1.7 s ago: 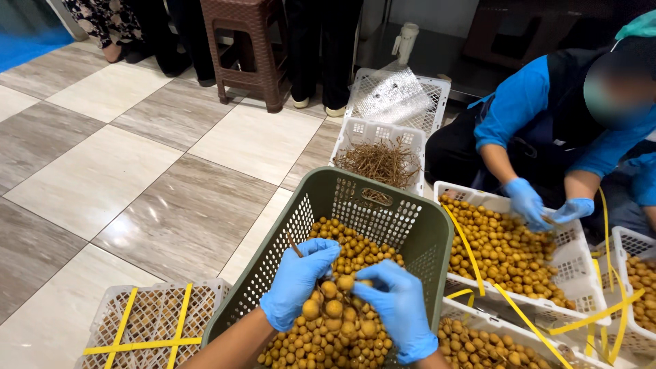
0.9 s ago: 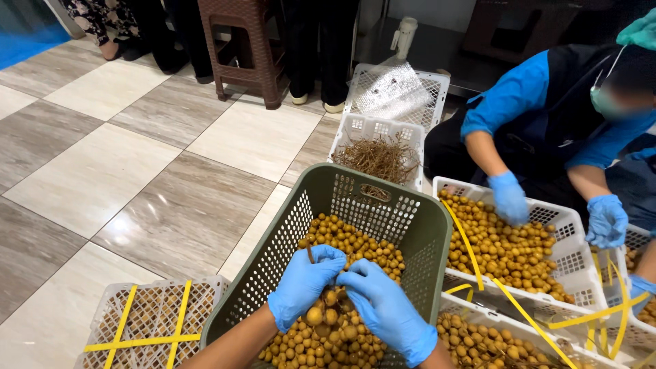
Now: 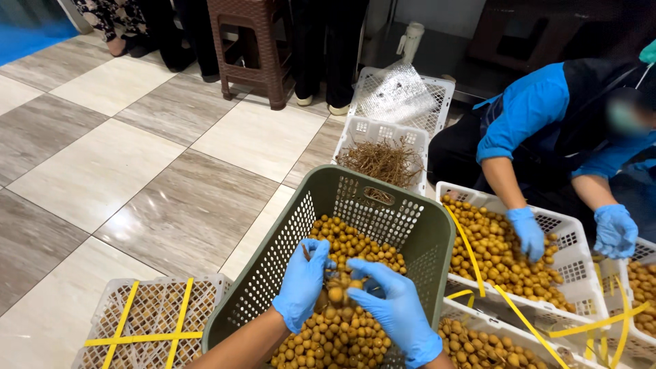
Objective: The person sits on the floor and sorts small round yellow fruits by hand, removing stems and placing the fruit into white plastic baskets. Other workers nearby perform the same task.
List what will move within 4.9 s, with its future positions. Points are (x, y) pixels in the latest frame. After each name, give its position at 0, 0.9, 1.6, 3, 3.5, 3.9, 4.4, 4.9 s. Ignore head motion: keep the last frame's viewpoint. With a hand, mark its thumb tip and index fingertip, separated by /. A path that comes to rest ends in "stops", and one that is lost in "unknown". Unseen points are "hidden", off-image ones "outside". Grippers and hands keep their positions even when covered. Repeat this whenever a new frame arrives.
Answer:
bunch of yellow longan fruit on a stem: (336, 287) (338, 297) (337, 290) (340, 285) (349, 298) (342, 315) (347, 315) (348, 291)
left hand: (326, 243)/(329, 251) (342, 257)/(345, 263) (334, 246)/(336, 254) (341, 244)/(344, 253) (353, 278)/(352, 287) (353, 292)/(356, 296) (356, 280)/(367, 250) (354, 267)/(356, 259)
right hand: (352, 296)/(353, 272) (388, 268)/(386, 251) (361, 284)/(355, 274) (348, 278)/(354, 280) (363, 289)/(355, 277) (346, 306)/(342, 291) (350, 294)/(346, 278) (362, 275)/(369, 258)

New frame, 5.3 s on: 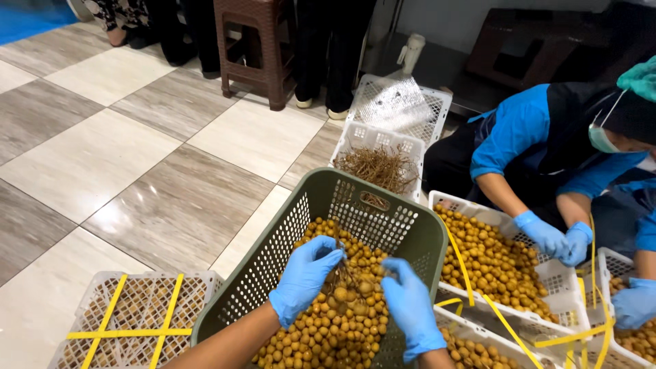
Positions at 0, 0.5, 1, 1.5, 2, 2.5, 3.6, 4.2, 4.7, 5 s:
bunch of yellow longan fruit on a stem: (343, 285) (332, 275) (325, 281) (328, 270) (328, 277) (321, 272) (340, 285) (333, 287) (342, 296) (350, 289)
left hand: (341, 252)/(342, 253) (321, 236)/(326, 238) (315, 233)/(322, 237) (309, 225)/(317, 228) (320, 235)/(327, 240) (315, 232)/(325, 238) (331, 241)/(335, 248) (329, 244)/(336, 252) (346, 259)/(348, 259) (353, 268)/(351, 266)
right hand: (381, 278)/(382, 262) (356, 285)/(364, 278) (352, 292)/(350, 271) (365, 276)/(364, 270) (348, 284)/(351, 267) (366, 272)/(365, 265) (359, 274)/(349, 268) (352, 280)/(342, 273) (353, 278)/(351, 275) (359, 274)/(360, 267)

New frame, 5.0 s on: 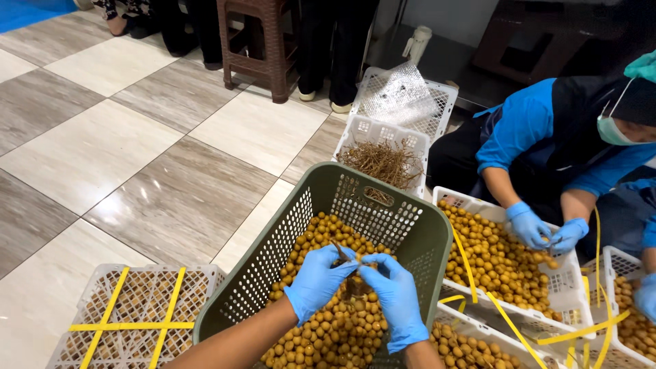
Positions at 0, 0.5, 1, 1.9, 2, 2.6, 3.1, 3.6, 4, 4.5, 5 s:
bunch of yellow longan fruit on a stem: (354, 284) (349, 281) (355, 276) (351, 272) (345, 274) (338, 274) (343, 266) (343, 270) (334, 263) (332, 262) (331, 269)
left hand: (356, 263)/(354, 261) (346, 251)/(348, 254) (355, 255)/(356, 255) (344, 235)/(343, 248) (340, 235)/(339, 249) (323, 233)/(323, 249) (332, 237)/(331, 245) (322, 229)/(323, 240) (318, 226)/(322, 236) (309, 227)/(320, 232) (313, 231)/(321, 234)
right hand: (363, 270)/(363, 262) (373, 269)/(367, 255) (365, 269)/(362, 255) (367, 281)/(356, 270) (363, 283)/(356, 275) (366, 277)/(361, 269) (357, 279)/(357, 269) (369, 283)/(361, 274) (360, 288)/(356, 265) (359, 278)/(352, 261) (353, 279)/(356, 268)

